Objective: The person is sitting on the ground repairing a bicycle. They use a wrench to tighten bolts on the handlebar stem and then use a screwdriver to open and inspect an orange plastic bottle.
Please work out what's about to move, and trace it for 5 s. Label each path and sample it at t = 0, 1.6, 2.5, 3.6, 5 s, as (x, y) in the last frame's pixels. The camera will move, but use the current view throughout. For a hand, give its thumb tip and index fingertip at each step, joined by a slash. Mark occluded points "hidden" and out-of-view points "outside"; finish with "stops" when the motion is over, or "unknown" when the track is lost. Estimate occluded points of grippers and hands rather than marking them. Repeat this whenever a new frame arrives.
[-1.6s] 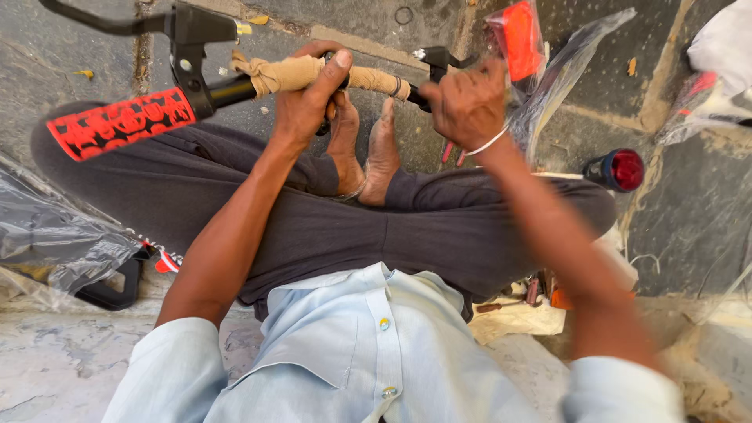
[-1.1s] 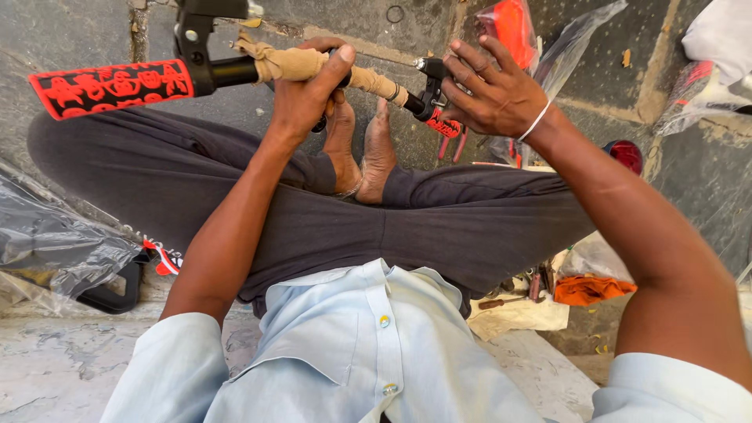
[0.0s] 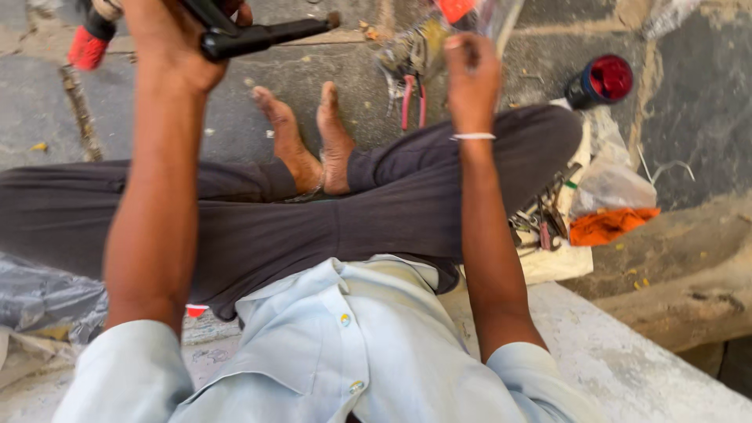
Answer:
bicycle handlebar with red grips and black stem: (188, 9) hidden (203, 38) (210, 54) (214, 32)
silver offset ring wrench: hidden hidden (625, 128) (297, 86) (288, 74)
right hand: (452, 47)/(457, 47) (498, 216)/(500, 217) (581, 138)/(578, 132) (291, 88)/(297, 86) (278, 68)/(293, 90)

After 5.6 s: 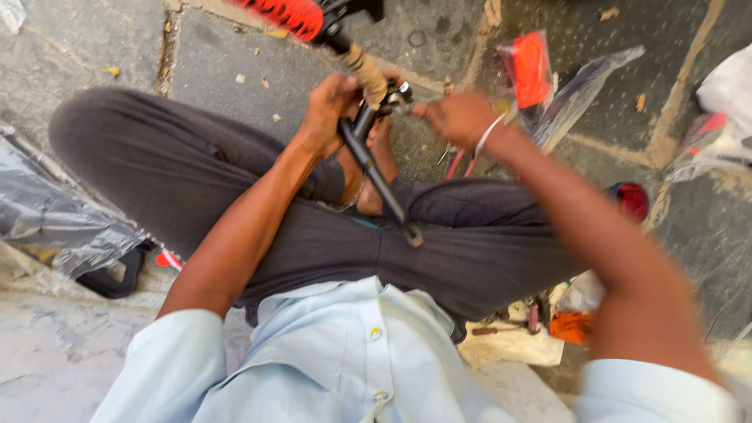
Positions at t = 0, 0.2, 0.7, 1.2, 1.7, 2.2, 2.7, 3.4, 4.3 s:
bicycle handlebar with red grips and black stem: (376, 94) (390, 103) (383, 109) (382, 102) (393, 102) (380, 82) (385, 84) (387, 92) (400, 93)
silver offset ring wrench: (435, 113) (466, 110) (477, 108) (387, 151) (466, 105) (472, 72) (467, 67) (449, 111) (455, 114)
left hand: (352, 77)/(397, 78) (365, 78)/(396, 89) (379, 96)/(399, 128) (373, 90)/(386, 105) (379, 87)/(375, 96) (366, 68)/(375, 77) (391, 93)/(389, 84) (391, 116)/(403, 70) (405, 118)/(417, 74)
right hand: (413, 110)/(438, 123) (457, 128)/(498, 115) (503, 99)/(502, 85) (384, 161)/(381, 137) (467, 93)/(462, 90) (451, 86)/(470, 45) (430, 82)/(421, 82) (472, 100)/(457, 106) (482, 101)/(467, 105)

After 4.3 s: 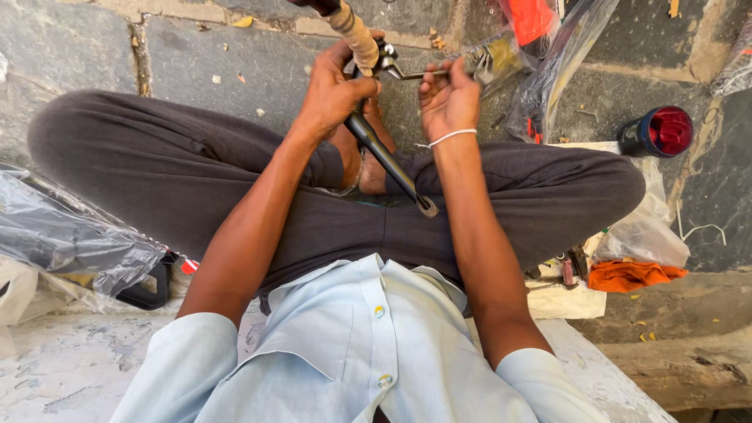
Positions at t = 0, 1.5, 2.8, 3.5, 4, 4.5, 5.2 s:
bicycle handlebar with red grips and black stem: (367, 59) (366, 60) (359, 71) (376, 97) (371, 97) (378, 79) (381, 76)
silver offset ring wrench: (437, 73) (415, 73) (410, 66) (416, 74) (403, 115) (404, 83) (500, 70)
left hand: (375, 86)/(382, 34) (380, 84)/(379, 40) (367, 78)/(364, 40) (374, 90)/(370, 69) (384, 94)/(383, 57) (383, 98)/(379, 104) (382, 94)/(383, 69)
right hand: (466, 54)/(449, 62) (394, 70)/(391, 71) (392, 91)/(400, 81) (409, 89)/(404, 92) (403, 84)/(402, 77) (399, 64)/(402, 73) (505, 73)/(498, 70)

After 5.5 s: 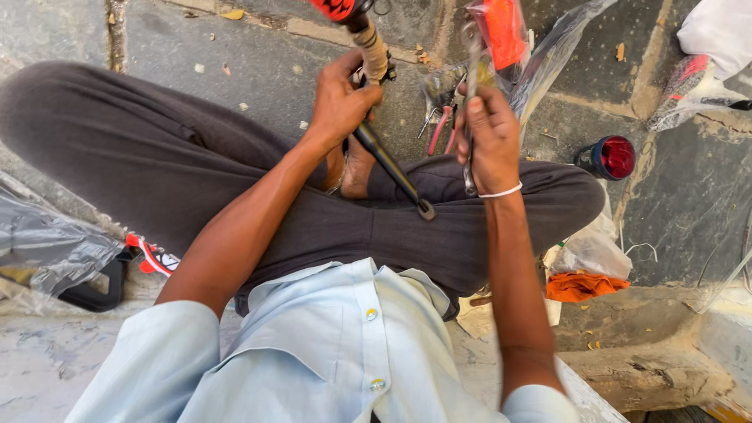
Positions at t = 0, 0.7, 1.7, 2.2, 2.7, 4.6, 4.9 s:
bicycle handlebar with red grips and black stem: (374, 68) (375, 70) (369, 53) (375, 48) (357, 10) (366, 67) (357, 57)
silver offset ring wrench: (471, 112) (449, 49) (439, 36) (513, 107) (513, 129) (513, 150) (510, 160)
left hand: (374, 92)/(379, 64) (374, 90)/(379, 57) (374, 73)/(377, 37) (377, 68)/(377, 32) (359, 42)/outside unknown
right hand: (475, 101)/(469, 87) (434, 77)/(426, 54) (425, 53)/(409, 41) (521, 88)/(509, 99) (513, 86)/(490, 99) (470, 143)/(487, 115) (463, 141)/(483, 116)

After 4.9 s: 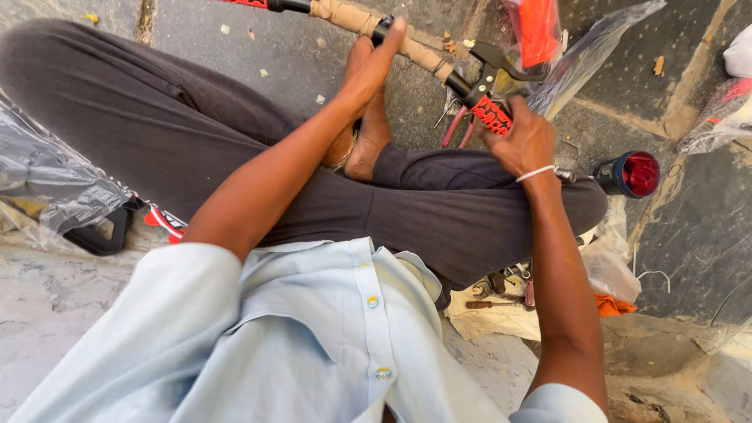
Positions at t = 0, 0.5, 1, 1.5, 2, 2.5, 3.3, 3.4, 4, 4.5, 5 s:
bicycle handlebar with red grips and black stem: (385, 32) (411, 73) (421, 172) (411, 159) (425, 171) outside (413, 23) (414, 25) (410, 26) outside (441, 36)
silver offset ring wrench: (529, 155) (681, 97) (637, 78) (505, 112) (603, 133) (609, 148) (532, 129) (534, 130) (536, 128) (628, 114) (478, 105)
left hand: (393, 31)/(381, 54) (420, 95)/(400, 56) (436, 208)/(422, 146) (431, 194)/(422, 116) (443, 203)/(429, 145) outside outside/(409, 21) outside/(413, 28) (419, 9)/(408, 33) outside/(416, 8) (440, 6)/(449, 32)
right hand: (483, 131)/(507, 107) (659, 113)/(665, 100) (532, 151)/(541, 140) (461, 124)/(459, 102) (501, 155)/(502, 141) (575, 112)/(573, 134) (498, 114)/(518, 108) (499, 116)/(519, 104) (481, 111)/(519, 103) (611, 109)/(615, 131) (453, 115)/(455, 77)

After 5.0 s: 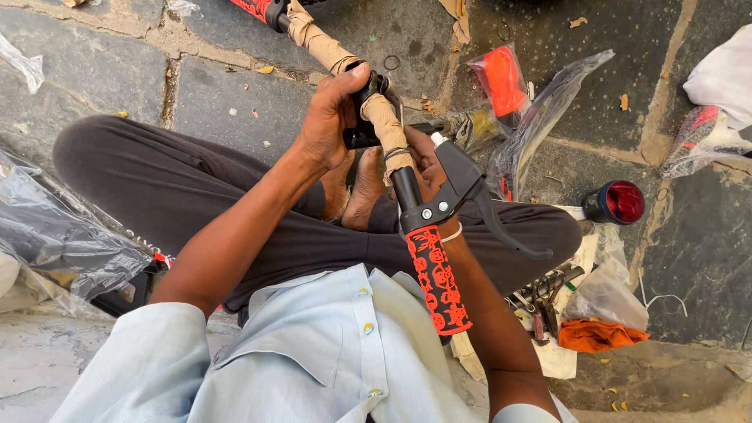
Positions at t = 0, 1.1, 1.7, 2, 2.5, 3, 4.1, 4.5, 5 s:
bicycle handlebar with red grips and black stem: (368, 92) (378, 112) (378, 107) (378, 104) (357, 90) (366, 78) (363, 96) (368, 91) (371, 79)
silver offset ring wrench: (417, 143) (476, 163) (445, 184) (453, 169) (639, 73) (525, 115) (508, 124) (500, 145) (504, 121)
left hand: (361, 70)/(374, 88) (366, 89)/(386, 111) (367, 88)/(388, 108) (369, 86)/(387, 102) (339, 62)/(365, 91) (346, 64)/(374, 87) unknown
right hand: (395, 153)/(395, 124) (470, 143)/(459, 139) (432, 186)/(443, 162) (435, 129)/(423, 131) (622, 59)/(588, 75) (516, 103)/(500, 126) (500, 97)/(498, 123) (453, 135)/(475, 117) (473, 117)/(480, 111)

